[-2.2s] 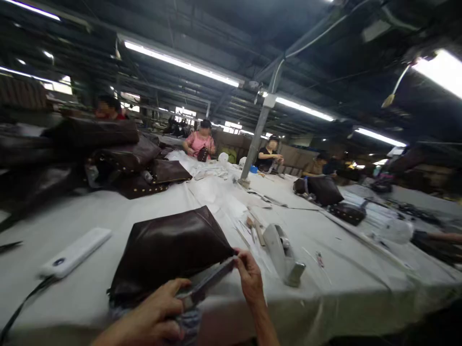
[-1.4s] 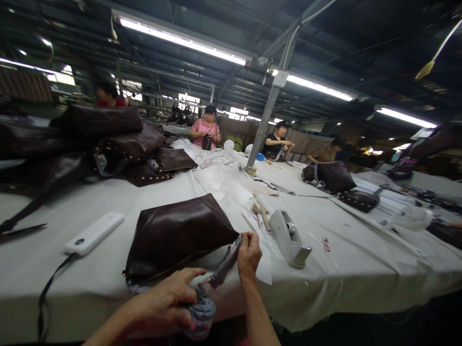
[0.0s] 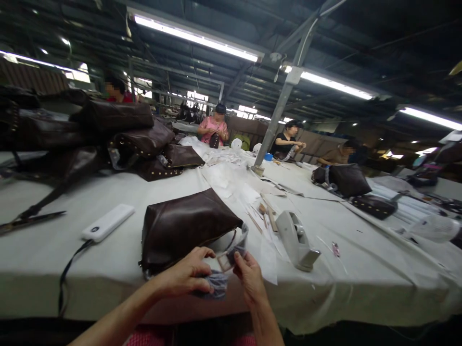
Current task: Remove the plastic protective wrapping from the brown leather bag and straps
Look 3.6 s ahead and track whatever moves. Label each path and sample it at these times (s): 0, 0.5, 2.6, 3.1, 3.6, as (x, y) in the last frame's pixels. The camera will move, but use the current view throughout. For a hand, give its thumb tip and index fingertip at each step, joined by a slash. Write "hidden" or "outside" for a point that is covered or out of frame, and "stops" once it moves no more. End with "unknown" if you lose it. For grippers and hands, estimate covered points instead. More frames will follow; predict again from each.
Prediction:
bunch of brown cardboard strips: hidden hidden (265, 195) (264, 196) (239, 221)
left hand: (213, 290)/(209, 289) (213, 257)/(210, 263) unknown
right hand: (236, 252)/(234, 251) (223, 262)/(221, 258) (273, 212)/(270, 213) (274, 211)/(273, 213) (248, 233)/(246, 235)

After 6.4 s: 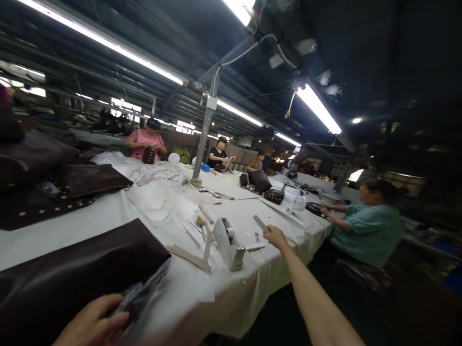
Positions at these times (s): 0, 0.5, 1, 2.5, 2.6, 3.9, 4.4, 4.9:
brown leather bag with plastic-wrapped strap: (87, 277) hidden hidden (79, 283) (70, 287) (79, 293) (80, 294) (107, 279)
cardboard strip with white backing: (261, 223) (245, 230) (201, 196) hidden hidden (117, 307) (119, 318) (117, 313)
right hand: (262, 229)/(262, 230) (251, 239)/(243, 232) (205, 206)/(203, 203) unknown

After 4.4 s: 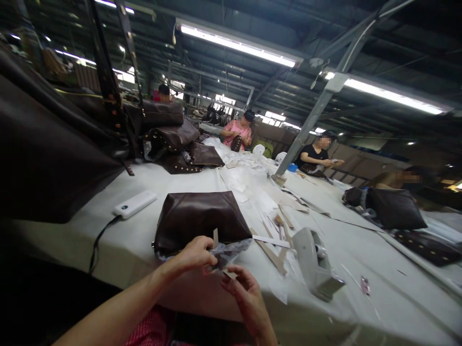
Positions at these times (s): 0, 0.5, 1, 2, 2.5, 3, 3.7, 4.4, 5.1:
brown leather bag with plastic-wrapped strap: (202, 221) (215, 221) (199, 224) (195, 222) (198, 221) (198, 224) (205, 222) stops
cardboard strip with white backing: (219, 250) (218, 246) (214, 258) (215, 252) (217, 253) (215, 256) (218, 257) (219, 255) (217, 259)
right hand: (235, 275)/(230, 271) (224, 260)/(220, 261) (222, 259)/(216, 255) (222, 257)/(220, 256) (218, 254)/(219, 258) (221, 256)/(221, 261) (220, 256)/(224, 262) (221, 257)/(223, 262) (221, 261)/(214, 263)

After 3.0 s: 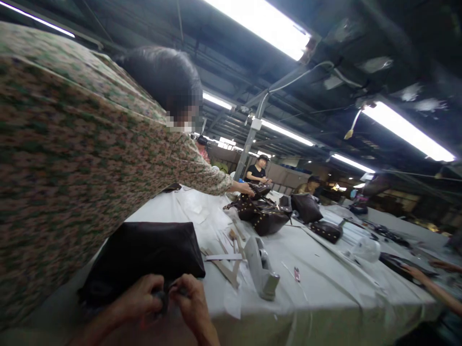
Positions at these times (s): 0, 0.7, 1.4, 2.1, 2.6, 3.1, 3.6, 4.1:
brown leather bag with plastic-wrapped strap: (148, 258) (157, 253) (159, 252) (159, 254) (161, 251) (163, 253) (163, 244) (164, 243)
cardboard strip with white backing: (167, 291) (171, 291) (174, 288) (170, 294) (170, 299) (168, 305) (173, 283) (170, 286)
left hand: (160, 302)/(162, 298) (161, 302)/(165, 294) (170, 296)/(170, 297) (168, 301)/(168, 301) (165, 298)/(167, 302) (165, 298)/(167, 303) (169, 277)/(169, 289) (170, 279)/(166, 290)
right hand: (175, 288)/(175, 294) (174, 288)/(178, 295) (175, 289)/(177, 294) (175, 295)/(166, 299) (177, 293)/(166, 302) (176, 300)/(164, 302) (178, 278)/(169, 281) (176, 289)/(167, 283)

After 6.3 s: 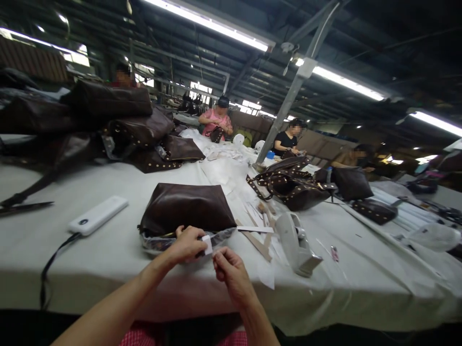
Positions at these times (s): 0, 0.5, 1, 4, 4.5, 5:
cardboard strip with white backing: (207, 245) (207, 245) (207, 245) (200, 248) (204, 254) (205, 251)
piece of clear tape: (215, 252) (211, 255) (213, 260) (203, 257) hidden hidden
left hand: (202, 247)/(205, 249) (202, 247)/(204, 250) (202, 247)/(204, 250) (197, 253)/(203, 245) (174, 230)/(176, 219) (164, 247)/(167, 235)
right hand: (218, 252)/(217, 261) (214, 253)/(212, 260) (216, 259)/(216, 269) (209, 257)/(213, 274) (226, 266)/(223, 265) (219, 220)/(222, 213)

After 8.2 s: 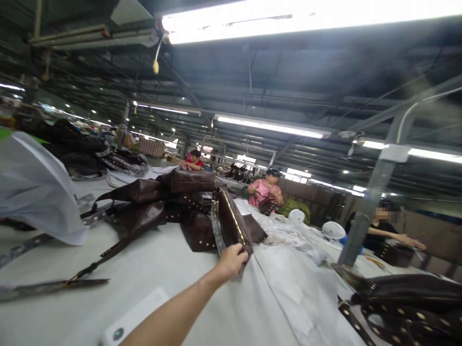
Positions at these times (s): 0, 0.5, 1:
left hand: (246, 256)/(242, 258) outside unknown

